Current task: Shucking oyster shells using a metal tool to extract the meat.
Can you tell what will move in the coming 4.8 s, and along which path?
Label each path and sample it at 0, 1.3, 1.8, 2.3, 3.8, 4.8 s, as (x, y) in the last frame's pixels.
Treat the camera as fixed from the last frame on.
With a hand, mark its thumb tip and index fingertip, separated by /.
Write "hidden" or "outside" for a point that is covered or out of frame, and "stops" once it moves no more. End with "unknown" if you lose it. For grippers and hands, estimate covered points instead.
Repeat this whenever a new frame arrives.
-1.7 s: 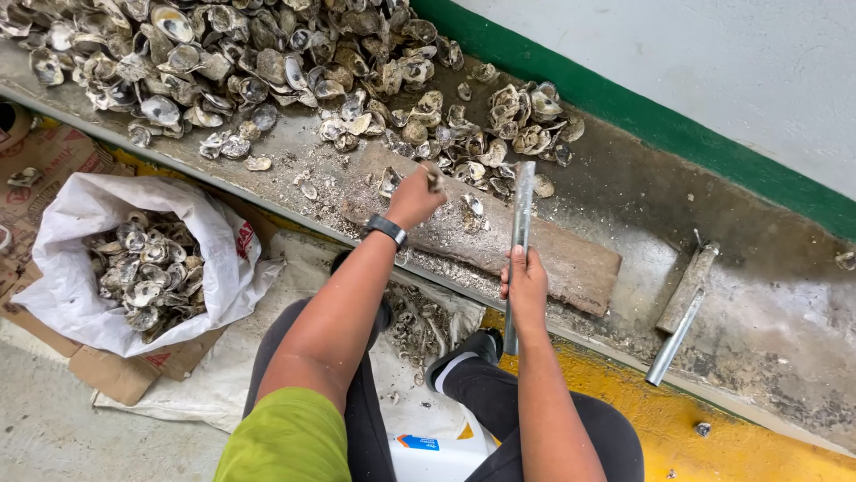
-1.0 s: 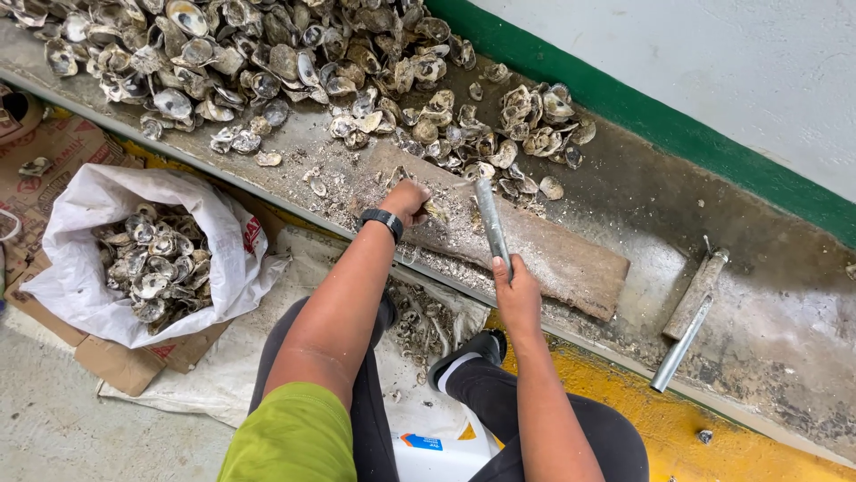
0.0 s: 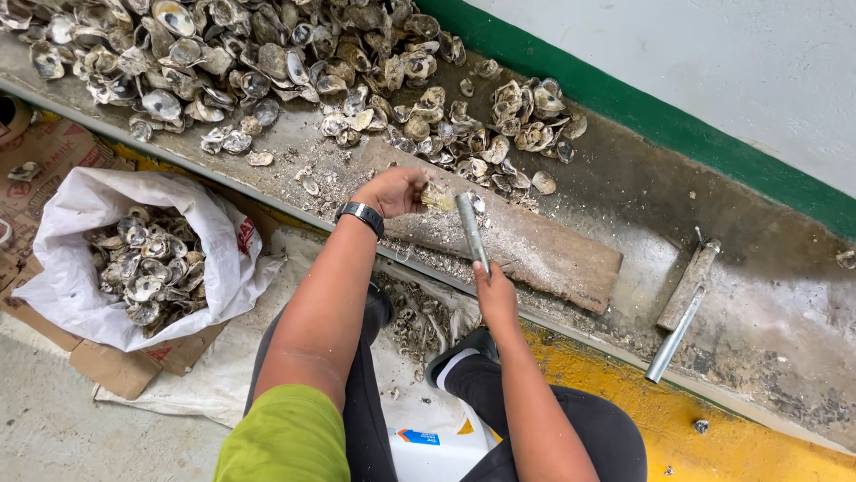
metal pipe tool with spike: (477, 254) (506, 249) (478, 239) (480, 239) (503, 256) (545, 252)
gray and white oyster shell: hidden (375, 167) (410, 188) (423, 197) (438, 169) (132, 251)
left hand: (428, 177)/(430, 180) (385, 172)/(388, 168) (402, 185)/(399, 166) (411, 187)/(405, 188) (427, 170)/(432, 165) (156, 251)/(117, 252)
right hand: (475, 262)/(480, 277) (506, 244)/(495, 258) (476, 250)/(482, 265) (476, 252)/(480, 263) (504, 244)/(485, 261) (552, 237)/(534, 248)

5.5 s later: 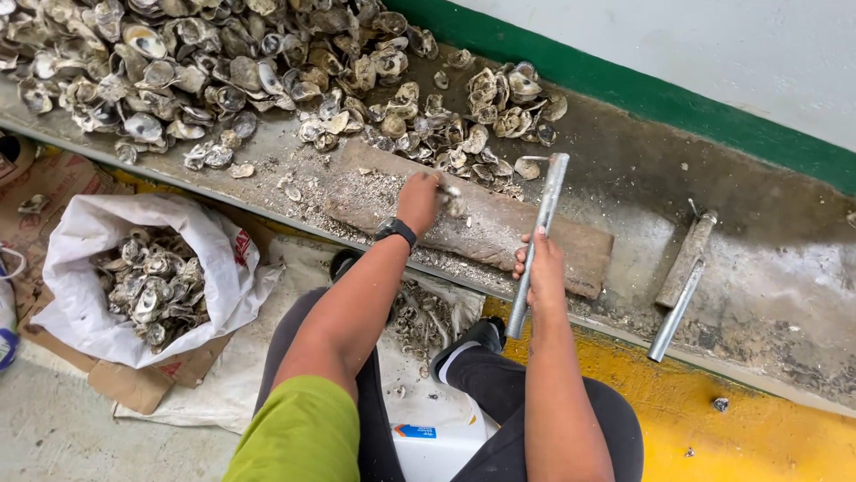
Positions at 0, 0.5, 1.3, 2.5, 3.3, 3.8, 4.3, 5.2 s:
metal pipe tool with spike: (539, 241) (512, 243) (477, 233) (476, 240) (475, 236) (493, 224) (491, 217) (521, 230)
small pale oyster shell: (451, 195) (490, 219) (428, 184) stops
left hand: (441, 198)/(445, 186) (489, 216)/(488, 190) (418, 199)/(419, 183) (426, 190)/(418, 186) (422, 187)/(413, 183) (434, 201)/(420, 198) (441, 201)/(427, 200) (440, 199)/(427, 200)
right hand: (539, 229)/(521, 241) (503, 232)/(502, 239) (471, 242)/(480, 251) (470, 247)/(478, 257) (473, 243)/(481, 255) (490, 236)/(492, 255) (488, 238)/(489, 244) (509, 252)/(502, 237)

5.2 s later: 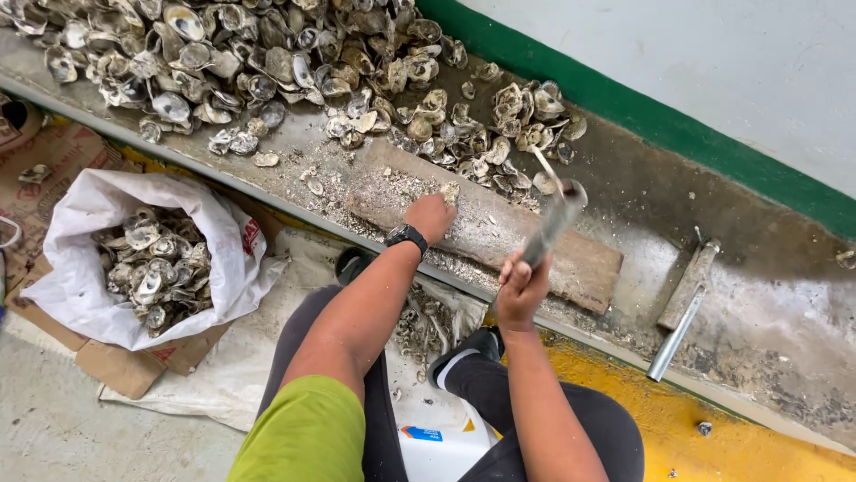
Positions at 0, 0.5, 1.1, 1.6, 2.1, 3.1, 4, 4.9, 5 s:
metal pipe tool with spike: (539, 246) (480, 246) (543, 252) (478, 259) (480, 251) (504, 251) (474, 252) (518, 259) (521, 255)
left hand: (453, 209)/(440, 209) (454, 214)/(443, 211) (448, 215)/(440, 211) (447, 216)/(437, 214) (444, 210)/(441, 208) (436, 199)/(427, 195) (433, 204)/(434, 200) (425, 199)/(438, 200) (432, 194)/(440, 195)
right hand: (528, 267)/(518, 251) (476, 258)/(484, 271) (531, 270)/(524, 254) (476, 267)/(485, 271) (478, 261)/(491, 267) (501, 255)/(493, 263) (471, 256)/(481, 264) (528, 245)/(507, 257) (532, 241)/(509, 255)

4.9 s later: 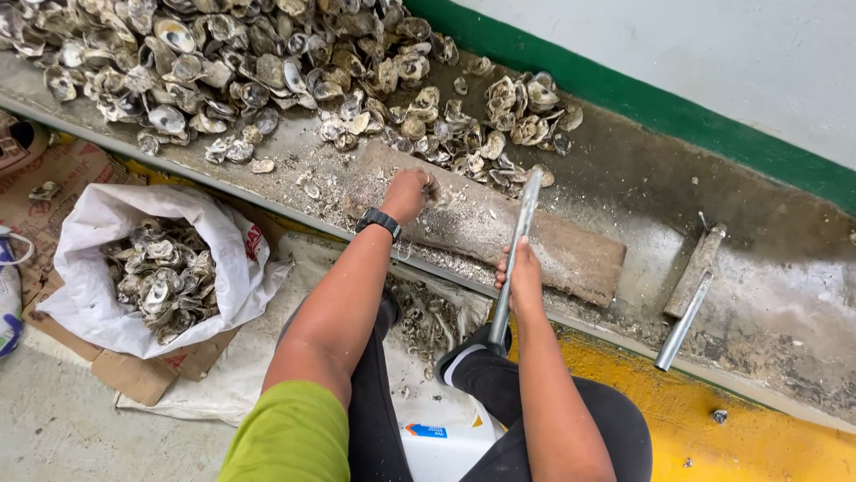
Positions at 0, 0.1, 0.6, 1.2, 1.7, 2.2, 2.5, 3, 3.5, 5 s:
metal pipe tool with spike: (516, 253) (519, 249) (503, 246) (488, 234) (471, 250) (527, 226) (504, 263) (500, 263) (504, 260) (457, 253)
pearly gray oyster shell: (433, 193) (430, 199) (427, 203) (434, 202) (436, 203) (438, 205) (394, 197) (153, 309) hidden hidden
left hand: (420, 198)/(433, 198) (427, 192)/(435, 193) (410, 205)/(403, 203) (420, 197)/(410, 201) (421, 199)/(413, 196) (425, 199)/(422, 194) (387, 185)/(384, 186) (169, 298)/(128, 298) (443, 131)/(448, 123) (409, 205)/(413, 199)
right hand: (526, 238)/(505, 252) (529, 234)/(507, 249) (505, 239)/(492, 253) (483, 246)/(484, 261) (470, 257)/(482, 263) (513, 238)/(521, 237) (516, 242)/(495, 255) (511, 245)/(490, 255) (515, 242)/(494, 253) (458, 263)/(469, 272)

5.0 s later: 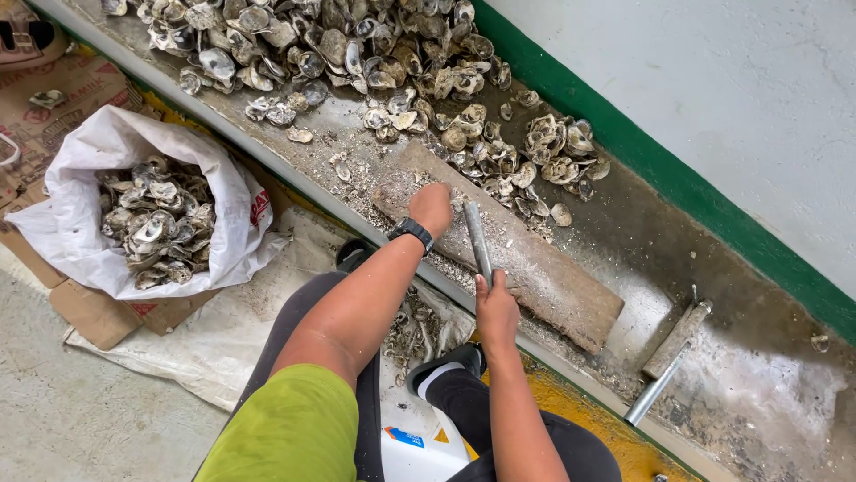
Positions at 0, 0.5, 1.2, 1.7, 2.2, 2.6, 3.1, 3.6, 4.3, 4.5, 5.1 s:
metal pipe tool with spike: (483, 264) (485, 262) (512, 258) (505, 270) (552, 260) (559, 263) (547, 263) (530, 261) (499, 264) (515, 260) (496, 267)
small tan oyster shell: (453, 198) (459, 201) (482, 214) (482, 214) (482, 214) (482, 214) (491, 220) (471, 210) (468, 215) (468, 215) (467, 205)
white oval oyster shell: hidden hidden (446, 203) (448, 198) (463, 196) (451, 196) hidden hidden hidden hidden hidden
left hand: (441, 205)/(446, 201) (446, 207)/(448, 200) (425, 187)/(424, 164) (434, 199)/(428, 178) (448, 189)/(446, 178) (438, 149)/(453, 174) (479, 222)/(495, 211) (460, 209)/(460, 198) (450, 210)/(450, 207) (447, 206)/(444, 205) (464, 204)/(457, 203)
right hand: (484, 273)/(490, 285) (481, 276)/(489, 283) (511, 268)/(506, 273) (510, 287)/(505, 282) (538, 273)/(535, 271) (558, 266)/(543, 266) (547, 265)/(533, 267) (530, 265)/(520, 272) (500, 272)/(502, 282) (506, 275)/(503, 284) (493, 277)/(498, 288)

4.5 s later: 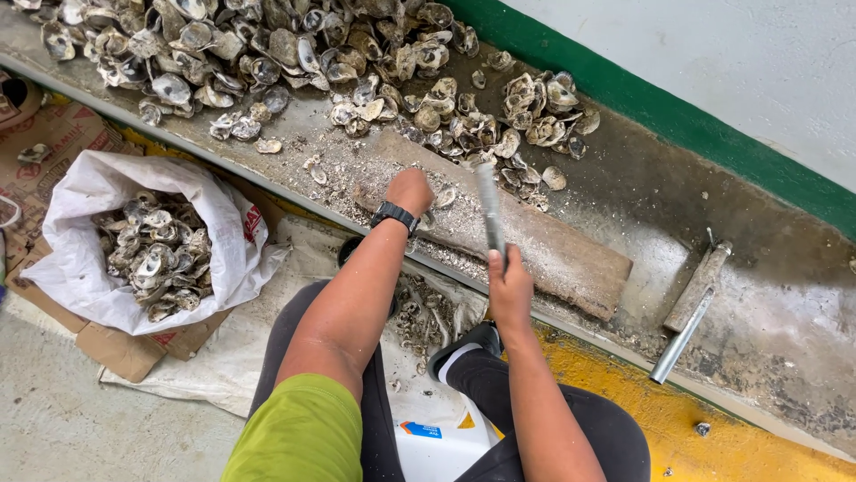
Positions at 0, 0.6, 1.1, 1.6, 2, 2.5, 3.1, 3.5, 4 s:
metal pipe tool with spike: (495, 237) (478, 247) (514, 243) (535, 248) (552, 249) (572, 251) (520, 247) (539, 258) (513, 237)
small tan oyster shell: (445, 198) (442, 188) (449, 195) (148, 246) hidden hidden hidden hidden hidden
cream white oyster shell: hidden hidden hidden hidden hidden hidden (503, 213) (516, 239) (458, 189)
left hand: (423, 192)/(421, 191) (440, 187)/(434, 187) (445, 190)/(440, 181) (141, 213)/(138, 216) (342, 133)/(324, 116) (484, 145)/(492, 130) (490, 224)/(488, 214) (506, 224)/(528, 204) (448, 190)/(449, 179)
right hand: (487, 254)/(488, 263) (476, 258)/(484, 268) (512, 242)/(503, 251) (537, 241)/(521, 251) (557, 241)/(538, 249) (579, 244)/(555, 248) (505, 238)/(498, 243) (535, 248)/(534, 254) (514, 245)/(510, 252)

